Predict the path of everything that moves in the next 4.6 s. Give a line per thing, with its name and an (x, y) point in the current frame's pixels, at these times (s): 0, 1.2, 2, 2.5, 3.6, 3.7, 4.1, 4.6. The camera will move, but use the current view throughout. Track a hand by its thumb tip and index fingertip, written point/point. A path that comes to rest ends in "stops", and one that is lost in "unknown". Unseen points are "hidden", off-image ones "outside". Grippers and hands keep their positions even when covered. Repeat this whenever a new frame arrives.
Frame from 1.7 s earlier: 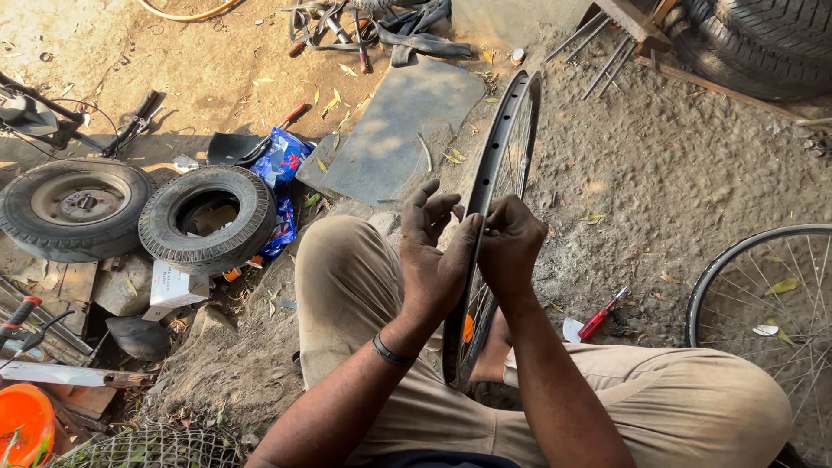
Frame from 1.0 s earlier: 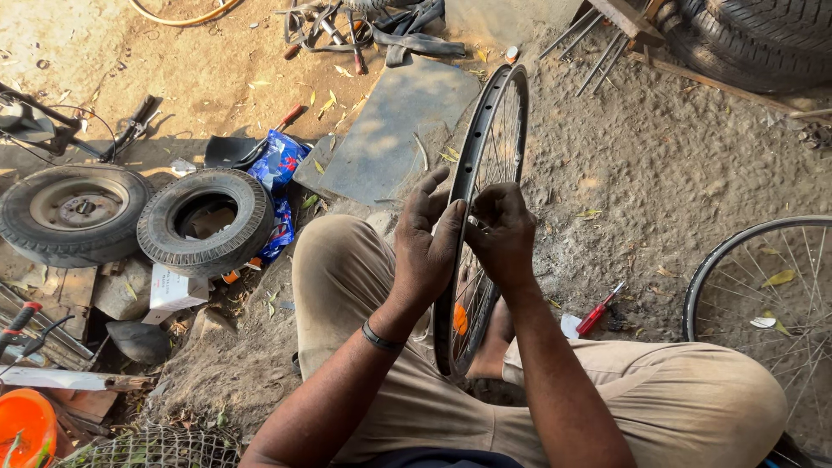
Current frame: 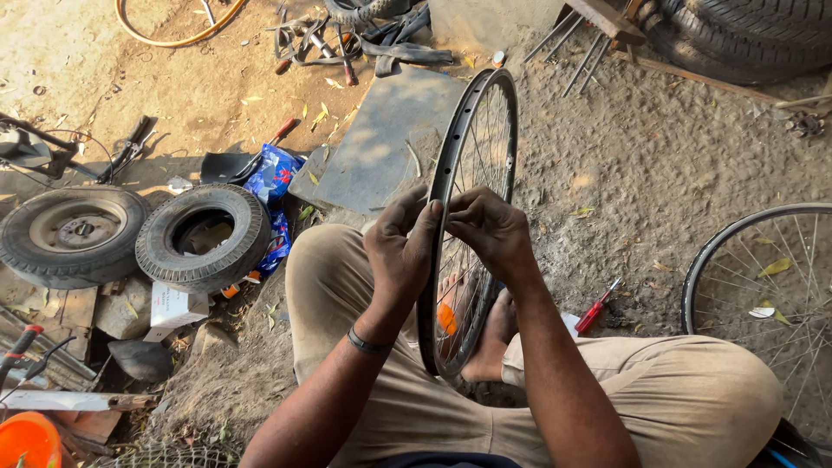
black tireless bicycle wheel with orange reflector: (469, 218) (482, 224) (480, 218) (466, 220) (492, 221) (495, 222) (487, 220) (479, 216)
small round metal spoke wrench: hidden (475, 227) (476, 215) (456, 219) hidden hidden hidden hidden
left hand: (435, 207)/(426, 188) (456, 223)/(441, 200) (456, 202)/(453, 223) (442, 204)/(440, 186) (490, 215)/(487, 186) (493, 217)/(490, 189) (473, 208)/(471, 187) (462, 205)/(458, 182)
right hand: (446, 225)/(458, 225) (460, 209)/(472, 217) (475, 213)/(483, 208) (471, 224)/(458, 211) (481, 206)/(493, 200) (482, 204)/(485, 197) (470, 207)/(483, 204) (465, 213)/(480, 196)

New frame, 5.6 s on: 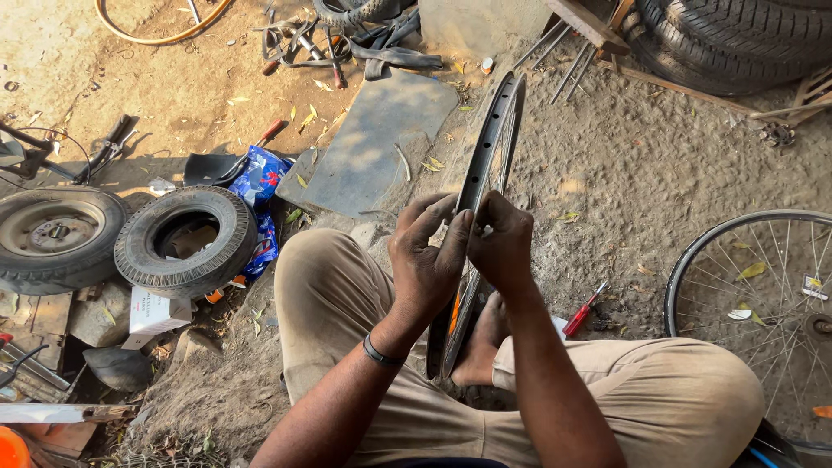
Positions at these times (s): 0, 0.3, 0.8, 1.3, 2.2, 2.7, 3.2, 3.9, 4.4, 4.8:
small round metal spoke wrench: (485, 230) (481, 228) (473, 223) (466, 219) (484, 196) (491, 199) hidden hidden hidden hidden
left hand: (464, 215)/(456, 197) (460, 213)/(456, 191) (466, 225)/(464, 196) (455, 211)/(456, 192) (468, 209)/(477, 184) (461, 208)/(465, 191) (428, 221)/(434, 204) (433, 214)/(433, 198) (435, 211)/(428, 204) (429, 209)/(425, 195)
right hand: (462, 212)/(478, 222) (467, 227)/(479, 209) (480, 232)/(464, 200) (455, 225)/(465, 205) (474, 202)/(482, 206) (477, 205)/(495, 205) (445, 235)/(444, 222) (457, 223)/(446, 212) (456, 222)/(452, 218) (451, 225)/(450, 220)

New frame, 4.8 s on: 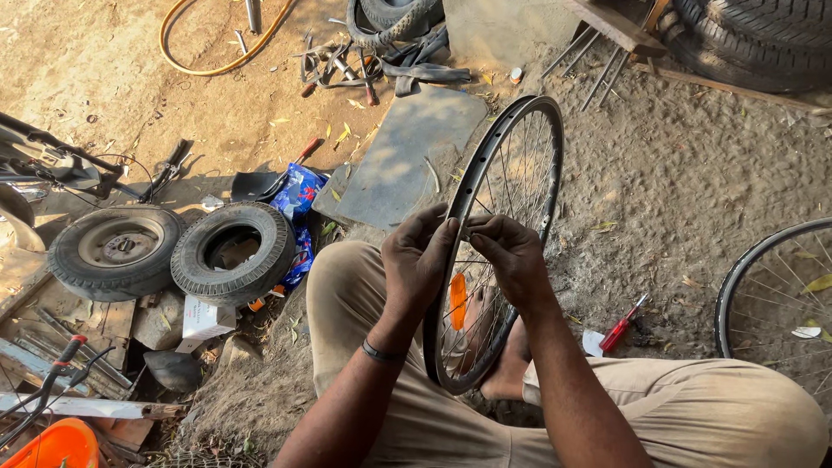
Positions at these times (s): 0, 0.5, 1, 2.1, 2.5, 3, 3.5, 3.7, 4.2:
left hand: (451, 222)/(448, 208) (447, 225)/(450, 214) (453, 228)/(453, 206) (454, 238)/(442, 218) (456, 237)/(439, 203) (461, 233)/(445, 207) (442, 232)/(434, 205) (443, 233)/(435, 202) (455, 246)/(436, 218)
right hand: (475, 237)/(474, 232) (460, 245)/(464, 239) (453, 235)/(467, 222) (478, 243)/(476, 238) (457, 231)/(462, 219) (460, 229)/(477, 226) (455, 251)/(466, 245) (448, 246)/(469, 226) (471, 245)/(475, 251)

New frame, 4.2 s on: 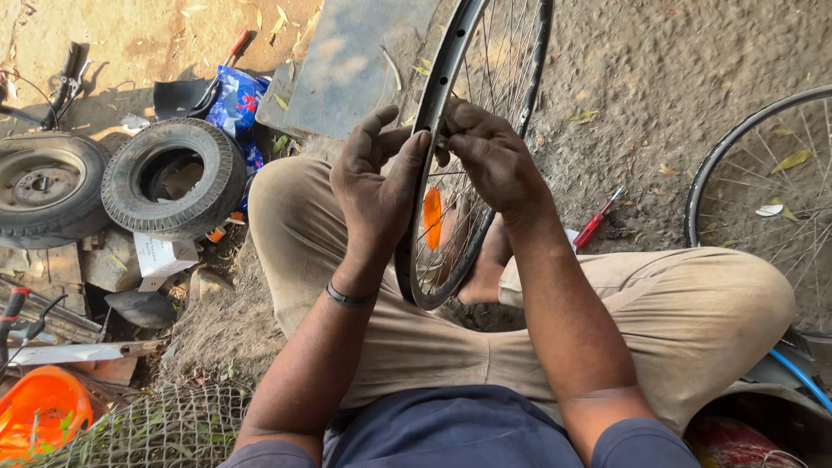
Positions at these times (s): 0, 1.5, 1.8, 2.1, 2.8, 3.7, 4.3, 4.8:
black tireless bicycle wheel with orange reflector: (476, 133) (474, 141) (455, 135) (456, 140) (449, 139) (453, 137) (437, 145) (443, 146)
small round metal spoke wrench: (446, 130) (484, 126) (438, 125) (424, 121) (418, 121) (424, 120) (407, 119) (413, 119)
left hand: (420, 143)/(393, 110) (407, 169)/(427, 176) (396, 124)/(396, 158) (395, 139)/(393, 123) (389, 144)/(383, 108) (389, 137)/(395, 107) (372, 134)/(375, 102) (379, 132)/(383, 96)
right hand: (438, 139)/(443, 146) (472, 137)/(490, 126) (441, 134)/(437, 117) (440, 122)/(421, 106) (410, 145)/(422, 139) (412, 192)/(424, 164) (398, 201)/(395, 178) (398, 200)/(397, 181)

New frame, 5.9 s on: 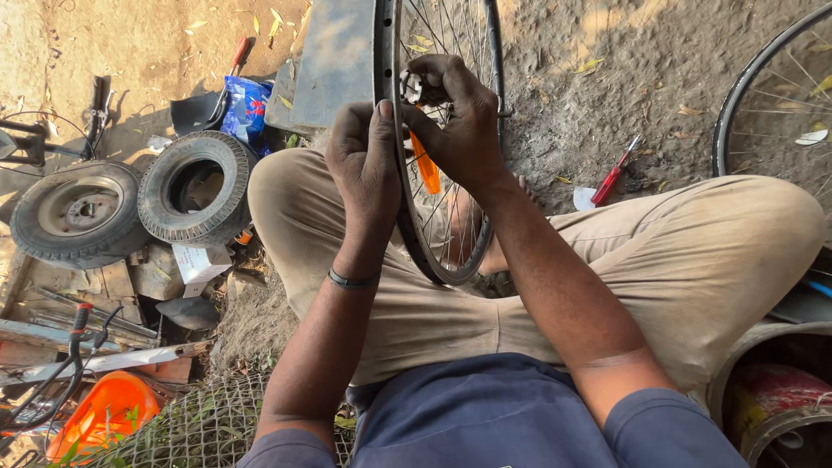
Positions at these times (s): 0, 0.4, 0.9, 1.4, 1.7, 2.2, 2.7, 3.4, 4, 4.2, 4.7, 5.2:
black tireless bicycle wheel with orange reflector: (439, 110) (491, 112) (506, 118) (506, 109) (510, 109) (501, 115) (471, 107) (477, 107) (478, 112) (482, 107) (475, 113) (473, 108)
small round metal spoke wrench: (412, 87) (512, 24) (516, 36) (522, 35) (525, 30) (511, 55) (459, 60) (463, 47) (465, 58) (469, 51) (465, 60) (461, 53)
left hand: (383, 100)/(391, 110) (467, 94)/(477, 87) (512, 143)/(517, 124) (511, 139)/(515, 117) (512, 131)/(515, 114) (508, 153)/(513, 140) (465, 146)/(474, 124) (441, 92)/(429, 57) (439, 85)/(418, 40) (443, 86)/(419, 27) (437, 98)/(399, 45) (441, 91)/(399, 26)
right hand: (393, 106)/(416, 64) (494, 33)/(508, 8) (505, 48)/(519, 21) (504, 47)/(521, 20) (512, 39)/(525, 14) (495, 71)/(502, 43) (470, 71)/(457, 51) (468, 32)/(442, 40) (445, 49)/(472, 58) (473, 63)/(481, 66) (444, 62)/(448, 36) (464, 67)/(464, 57)

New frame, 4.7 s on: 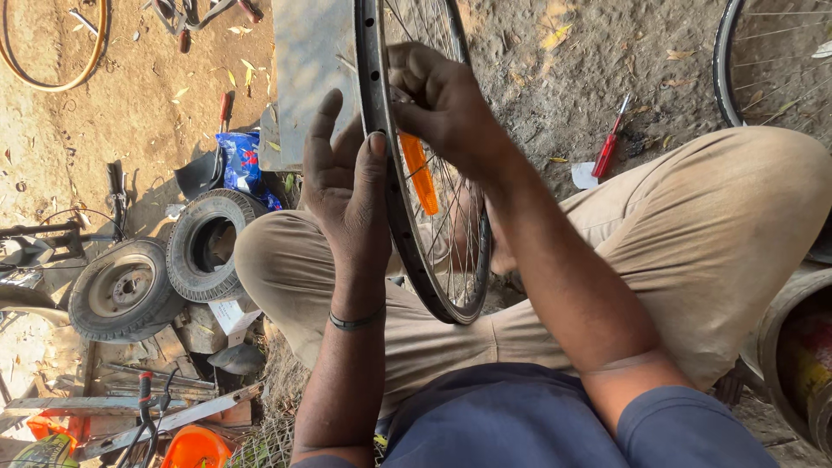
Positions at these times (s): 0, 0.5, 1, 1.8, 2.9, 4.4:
small round metal spoke wrench: (399, 95) (392, 90) (401, 89) (403, 96) (413, 57) (397, 94)
left hand: (377, 143)/(332, 97) (377, 139)/(323, 83) (379, 139)/(350, 87) (382, 141)/(329, 82) (393, 129)/(336, 55) (382, 143)/(322, 69)
right hand: (378, 103)/(375, 77) (399, 104)/(398, 92) (394, 107)/(415, 75) (384, 85)/(407, 82) (411, 95)/(407, 51) (398, 102)/(413, 90)

